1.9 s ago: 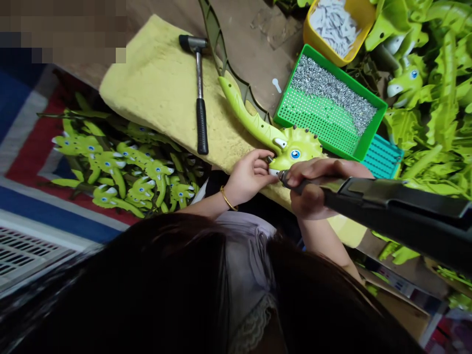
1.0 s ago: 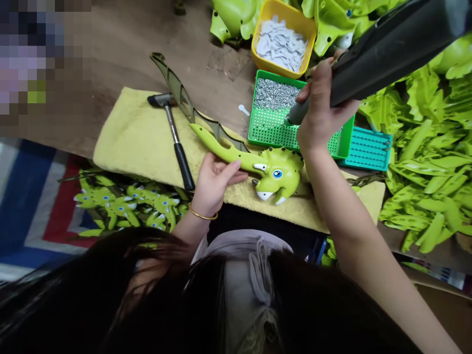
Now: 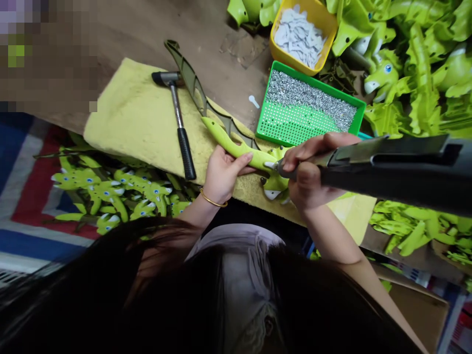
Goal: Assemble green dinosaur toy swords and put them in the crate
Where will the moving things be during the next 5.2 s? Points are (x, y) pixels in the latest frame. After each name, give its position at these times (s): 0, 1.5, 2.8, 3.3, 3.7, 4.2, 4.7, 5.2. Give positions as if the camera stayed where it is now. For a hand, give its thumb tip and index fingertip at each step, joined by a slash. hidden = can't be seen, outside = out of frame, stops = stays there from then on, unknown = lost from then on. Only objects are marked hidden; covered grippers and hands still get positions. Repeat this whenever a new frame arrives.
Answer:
grey electric screwdriver: (383, 171) hidden (319, 36) (436, 50) (351, 101) stops
assembled green dinosaur toy sword: (271, 165) (264, 165) (252, 167) (282, 178) (230, 184) (131, 179) (88, 147) (29, 78)
left hand: (258, 155)/(240, 147) (246, 148)/(232, 140) (239, 137)/(224, 138) (260, 178)/(267, 152) (201, 195)/(207, 178) (130, 201)/(108, 204) (98, 186)/(110, 196) (48, 160)/(138, 172)

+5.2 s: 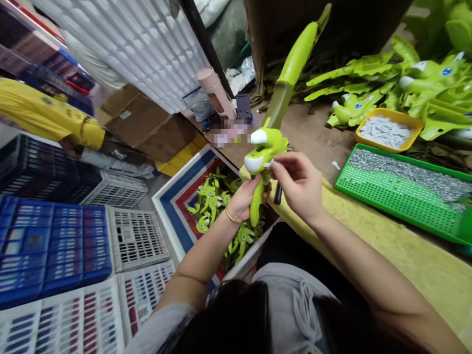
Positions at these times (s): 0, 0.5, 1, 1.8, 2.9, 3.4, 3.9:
assembled green dinosaur toy sword: (265, 150) (253, 170) (242, 204) (239, 209) (258, 203) (251, 202) (207, 215)
small black-handled hammer: (280, 187) (282, 174) (305, 172) (310, 184) (294, 174) (362, 168) (319, 182)
left hand: (261, 172)/(268, 186) (255, 186)/(252, 198) (236, 219)/(228, 225) (232, 223)/(221, 227) (254, 219)/(243, 222) (244, 215)/(234, 208) (218, 224)/(213, 225)
right hand: (273, 167)/(275, 161) (260, 183)/(273, 169) (309, 189)/(306, 174) (314, 204)/(316, 186) (297, 219)/(287, 199) (340, 210)/(349, 189) (324, 200)/(323, 182)

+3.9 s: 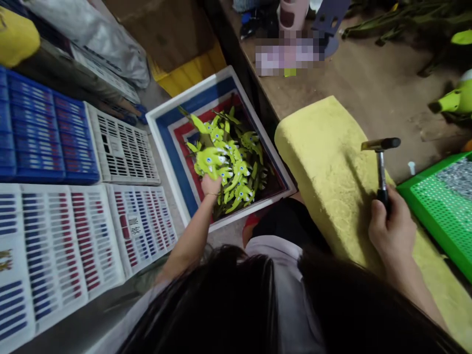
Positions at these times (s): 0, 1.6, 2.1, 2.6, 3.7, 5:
small black-handled hammer: (381, 182) (382, 180) hidden hidden (387, 172) (387, 172)
left hand: (221, 175)/(215, 173) (399, 163)/(400, 139) unknown
right hand: (372, 204)/(382, 184) outside outside outside outside outside

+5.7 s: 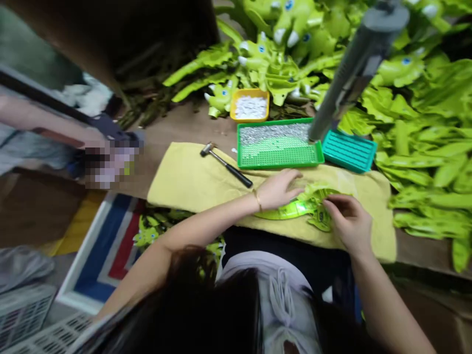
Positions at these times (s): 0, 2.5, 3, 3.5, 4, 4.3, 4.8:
green dinosaur shell half: hidden (168, 164) (143, 210) outside (225, 72) stops
olive curved plastic blade: hidden hidden hidden hidden (234, 99) (93, 142) (183, 181)
left hand: (300, 191)/(300, 180) (167, 169)/(154, 163) (141, 236)/(133, 224) (164, 65)/(159, 28) (215, 105)/(221, 103) (148, 147)/(148, 146) (213, 180)/(209, 166)
right hand: (325, 202)/(326, 199) (312, 203)/(316, 200) (315, 206)/(316, 203) (312, 204)/(315, 196) (311, 205)/(314, 196) (309, 213)/(309, 199) (300, 223)/(299, 216)

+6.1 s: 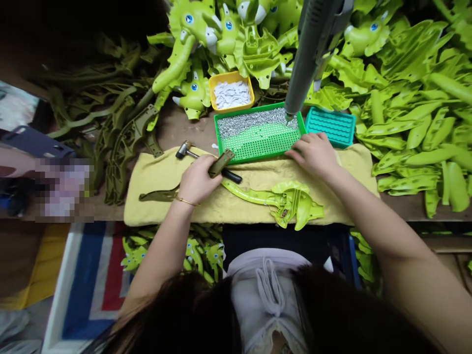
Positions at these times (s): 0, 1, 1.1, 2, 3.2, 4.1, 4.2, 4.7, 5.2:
small black-handled hammer: (206, 162) (206, 162) (206, 162) (206, 162) (197, 162) (157, 174) stops
green dinosaur shell half: (284, 201) (283, 187) (286, 181) (289, 181) (289, 183) (307, 180) (306, 179) (306, 177) (305, 174)
olive curved plastic blade: (188, 187) (217, 197) (220, 198) (233, 191) (243, 182) stops
small electronic light module: hidden hidden hidden hidden hidden (309, 191) (308, 192) (308, 190) (300, 187)
left hand: (218, 173)/(219, 166) (262, 197)/(256, 184) (265, 196)/(258, 182) (282, 194)/(280, 177) (181, 162)/(180, 166) (305, 208)/(306, 203) (305, 201)/(308, 200) (305, 199)/(305, 198) (300, 191)/(296, 190)
right hand: (287, 152)/(294, 153) (283, 216)/(285, 186) (285, 212)/(285, 181) (294, 188)/(289, 179) (295, 188)/(291, 178) (318, 201)/(311, 193) (309, 207)/(306, 196) (318, 189)/(318, 181) (303, 192)/(298, 190)

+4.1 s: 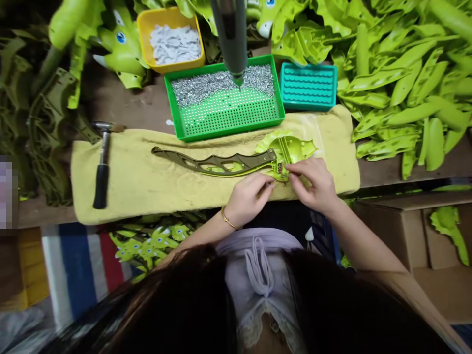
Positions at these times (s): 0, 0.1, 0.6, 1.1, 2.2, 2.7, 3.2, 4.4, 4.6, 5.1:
green dinosaur shell half: (280, 155) (281, 155) (281, 152) (279, 149) (280, 148) (282, 148) (283, 152) (278, 155) (269, 149) (266, 151)
olive curved plastic blade: (215, 163) (215, 163) (215, 163) (215, 163) (213, 163) (212, 164) (210, 164) (205, 168) (195, 160) (197, 163)
small electronic light module: (281, 168) (280, 169) (280, 167) (271, 165) (273, 167) (275, 167) (279, 167) hidden hidden hidden
left hand: (276, 187)/(277, 182) (276, 180)/(280, 178) (278, 178)/(278, 176) (271, 169)/(268, 168) (271, 171)/(271, 168) (271, 177)/(274, 170) (280, 174)/(275, 175) (276, 167)/(267, 172) (263, 166)/(259, 170) (258, 175)/(260, 167)
right hand: (290, 178)/(282, 170) (282, 185)/(279, 174) (290, 165)/(291, 156) (276, 169)/(271, 167) (277, 170)/(277, 169) (277, 169)/(278, 170) (298, 166)/(294, 164) (278, 176)/(277, 179) (270, 178)/(270, 179) (323, 12)/outside

